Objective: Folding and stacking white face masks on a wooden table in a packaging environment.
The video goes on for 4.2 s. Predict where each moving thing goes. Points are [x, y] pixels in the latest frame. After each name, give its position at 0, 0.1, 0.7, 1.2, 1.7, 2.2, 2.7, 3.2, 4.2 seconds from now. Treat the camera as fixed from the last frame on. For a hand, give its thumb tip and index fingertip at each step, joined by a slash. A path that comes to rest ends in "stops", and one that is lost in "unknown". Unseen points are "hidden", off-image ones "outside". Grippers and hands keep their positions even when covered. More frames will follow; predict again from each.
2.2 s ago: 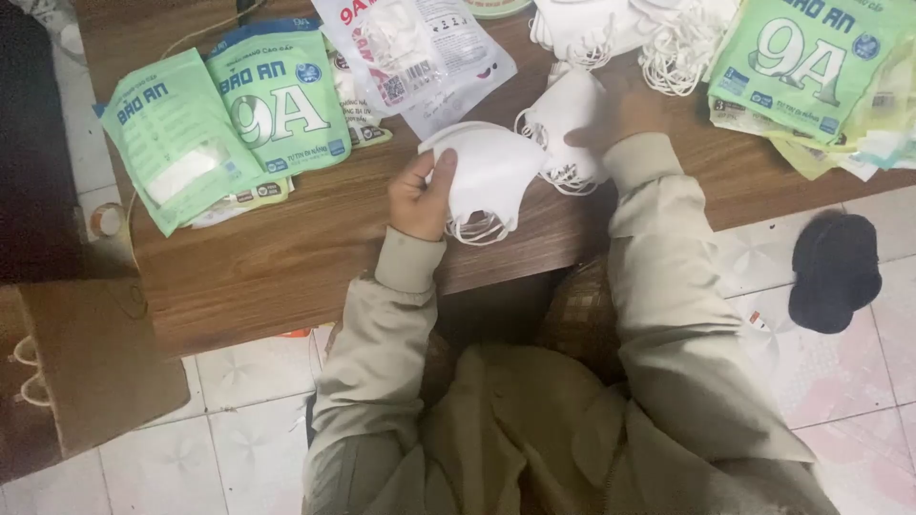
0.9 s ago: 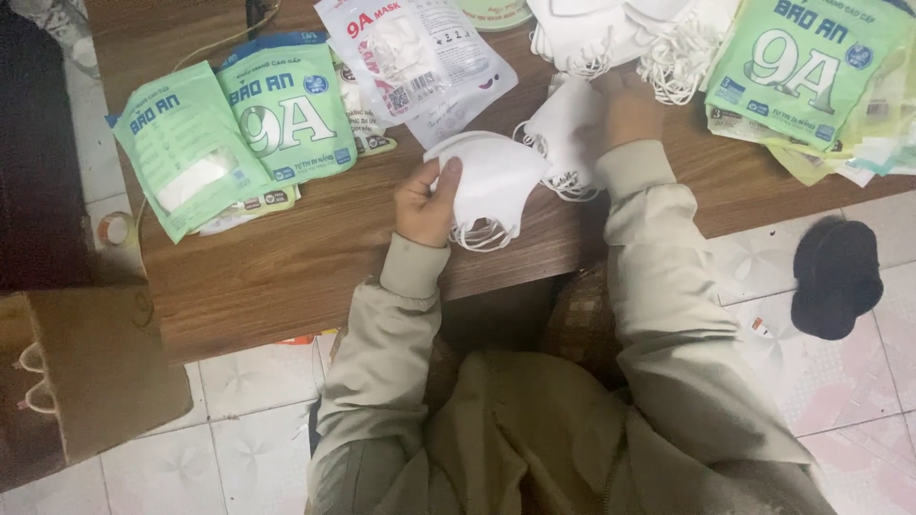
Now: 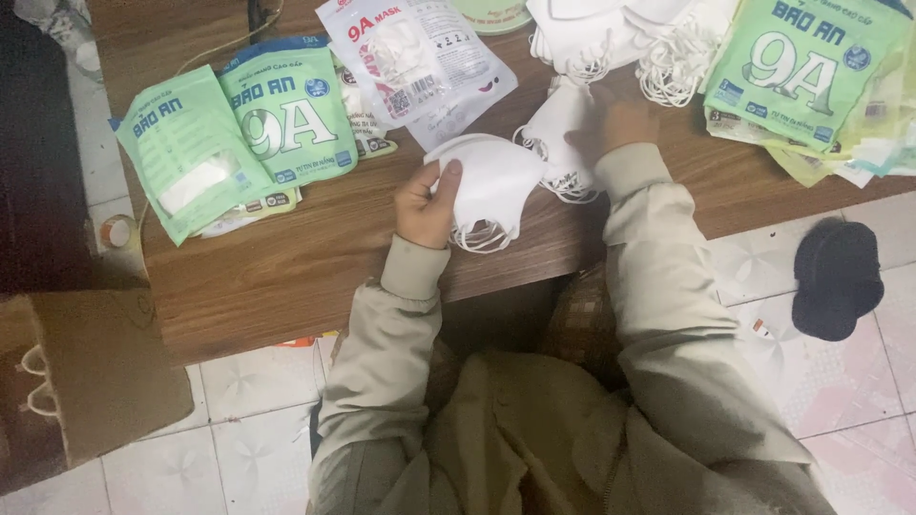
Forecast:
white face mask: hidden hidden hidden [567, 125] [567, 125] [571, 98] [502, 179] [500, 190] [498, 189]
left hand: [456, 168]/[457, 156] [457, 168]/[459, 155] [458, 167]/[461, 155] [457, 168]/[460, 155] [458, 168]/[461, 155] [455, 167]/[458, 156] [446, 164]/[456, 157] [451, 164]/[468, 173] [467, 169]/[472, 161]
right hand: [570, 134]/[588, 95] [569, 135]/[591, 91] [566, 136]/[590, 91] [568, 138]/[590, 99] [572, 137]/[586, 104] [601, 74]/[602, 74] [510, 146]/[511, 142] [502, 159]/[503, 155] [502, 141]/[505, 147]

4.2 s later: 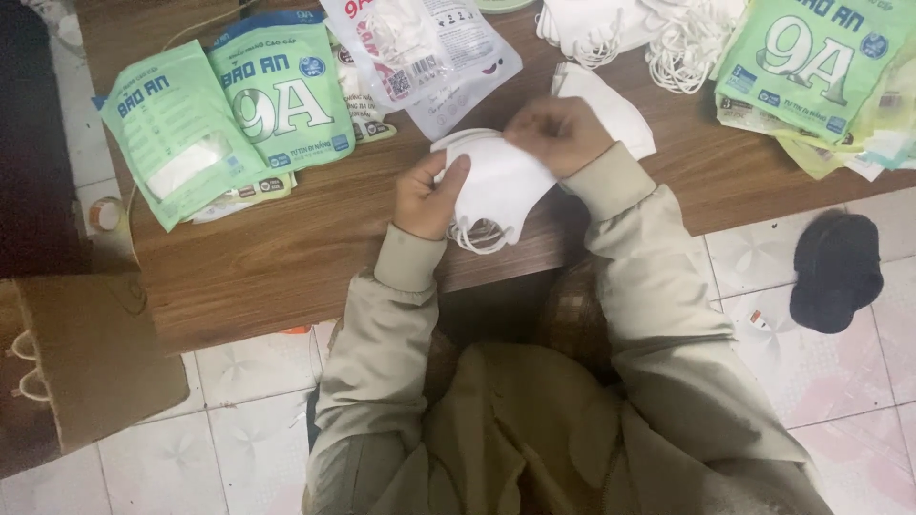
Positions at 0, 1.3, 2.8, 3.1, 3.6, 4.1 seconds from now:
white face mask: [607, 104] [563, 94] [503, 188] hidden hidden hidden
right hand: [503, 127]/[505, 133] [592, 68]/[594, 67] [489, 153]/[495, 150] [544, 109]/[550, 107] [575, 130]/[597, 97] [582, 125]/[601, 95]

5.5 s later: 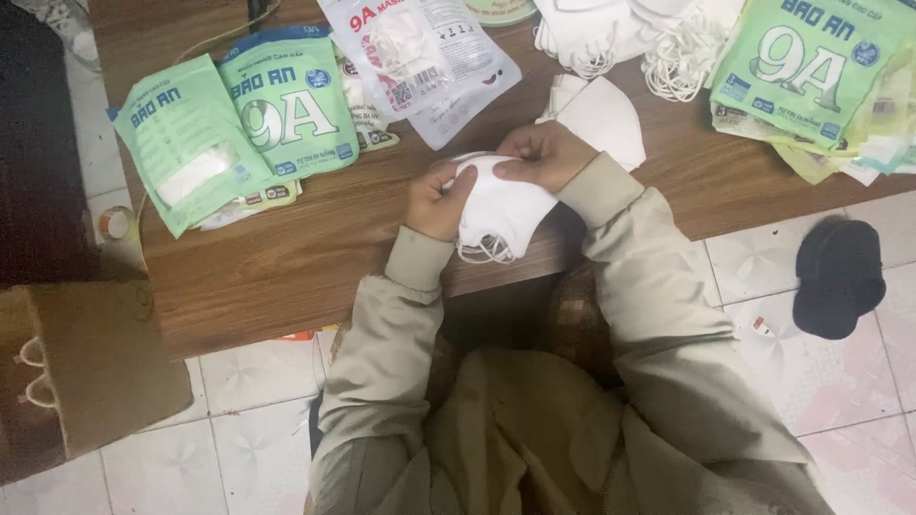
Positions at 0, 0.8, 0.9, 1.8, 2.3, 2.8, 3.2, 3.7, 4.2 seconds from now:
stack of white face masks: [495, 203] [489, 199] [489, 198] [486, 193] [493, 198] [494, 197] [484, 181] stops
white face mask: [601, 120] [590, 119] [594, 117] [506, 182] [502, 192] [503, 193] hidden hidden hidden
left hand: [478, 169]/[482, 171] [465, 169]/[470, 165] [460, 168]/[464, 157] [456, 160]/[468, 147] [470, 165]/[477, 156] [473, 167]/[483, 158] [453, 160]/[458, 142] stops
right hand: [493, 168]/[494, 166] [580, 133]/[613, 83] [585, 129]/[613, 75] [498, 152]/[498, 142] [488, 157]/[493, 151] [485, 160]/[489, 155] [573, 117]/[596, 95] [588, 140]/[601, 99] [602, 101]/[600, 89]

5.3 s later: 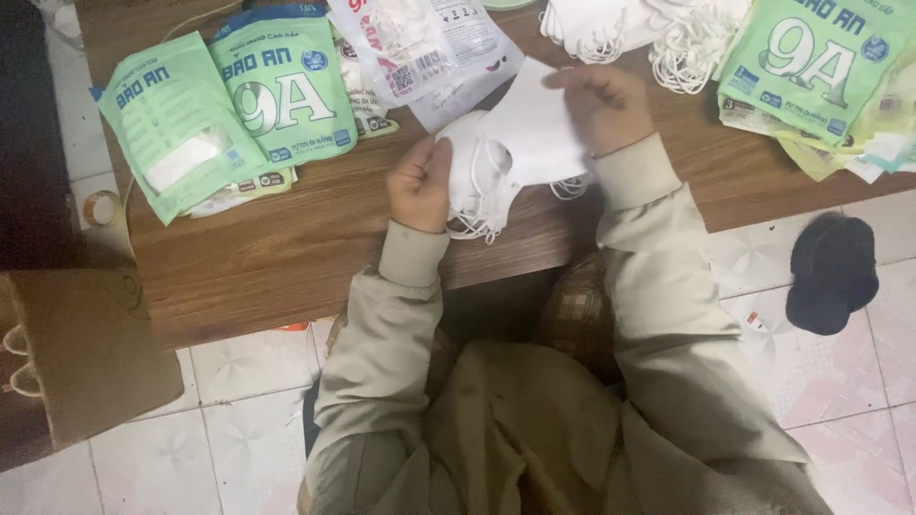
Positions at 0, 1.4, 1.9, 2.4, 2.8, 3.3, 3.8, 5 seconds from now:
pile of folded white face masks: [575, 175] [575, 175] [575, 175] [575, 175] [578, 129] [572, 149] [576, 151] [595, 117]
white face mask: [538, 126] [486, 159] hidden hidden hidden hidden hidden hidden
left hand: [446, 146]/[452, 128] [452, 147]/[459, 130] [446, 149]/[446, 129] [427, 139]/[424, 120] stops
right hand: [567, 85]/[548, 82] [485, 136]/[526, 139] [525, 115]/[539, 85] [591, 90]/[609, 84] [568, 131]/[597, 77] [574, 130]/[581, 115] [575, 131]/[575, 104] [587, 127]/[594, 76]

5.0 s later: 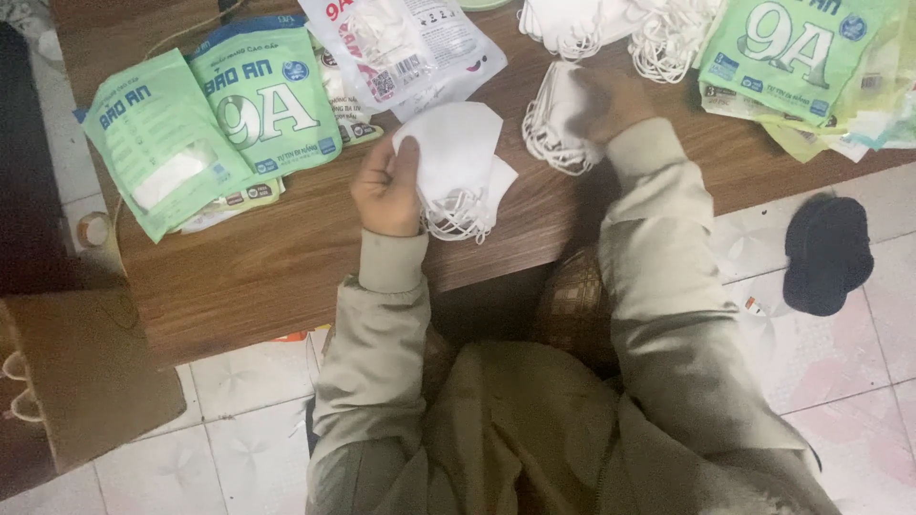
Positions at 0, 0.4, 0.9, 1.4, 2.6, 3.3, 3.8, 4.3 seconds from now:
stack of white face masks: [455, 163] [456, 165] [455, 165] [455, 164] [456, 164] [455, 166] [456, 170] [474, 183]
white face mask: hidden hidden [568, 107] [568, 107] [569, 106] [567, 78] [503, 160] [487, 180]
left hand: [411, 145]/[408, 126] [412, 144]/[410, 127] [413, 146]/[408, 127] [413, 144]/[408, 123] [413, 144]/[411, 125] [413, 144]/[413, 125] [422, 149]/[420, 132] [441, 150]/[444, 138]
right hand: [571, 124]/[575, 73] [592, 107]/[590, 86] [594, 106]/[591, 73] [588, 102]/[582, 72] [590, 100]/[589, 68] [600, 55]/[601, 54] [504, 125]/[507, 119] [475, 144]/[481, 141]

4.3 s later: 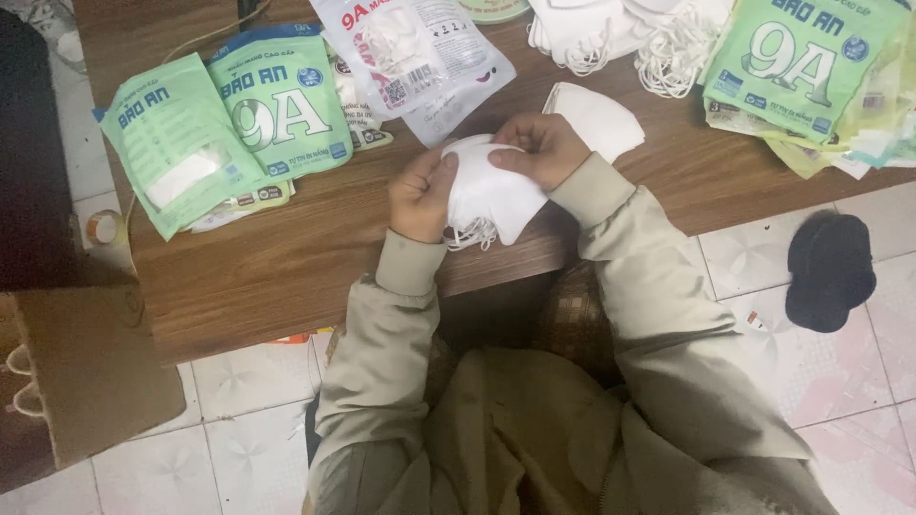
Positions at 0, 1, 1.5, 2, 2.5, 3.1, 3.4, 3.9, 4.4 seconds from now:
white face mask: [598, 117] [598, 117] [598, 117] [598, 117] [598, 117] [598, 117] [598, 117] [575, 129] hidden
left hand: [453, 155]/[456, 144] [454, 155]/[461, 142] [477, 179]/[475, 146] [470, 173]/[477, 156] [462, 164]/[464, 148] [463, 164]/[468, 148] [464, 164]/[466, 148] [465, 164]/[468, 149] [453, 157]/[457, 146]
right hand: [486, 151]/[492, 148] [482, 155]/[488, 152] [486, 139]/[493, 139] [488, 139]/[487, 143] [576, 130]/[593, 88] [575, 131]/[593, 84] [569, 137]/[598, 86] [597, 108]/[585, 93] [553, 107]/[560, 93]

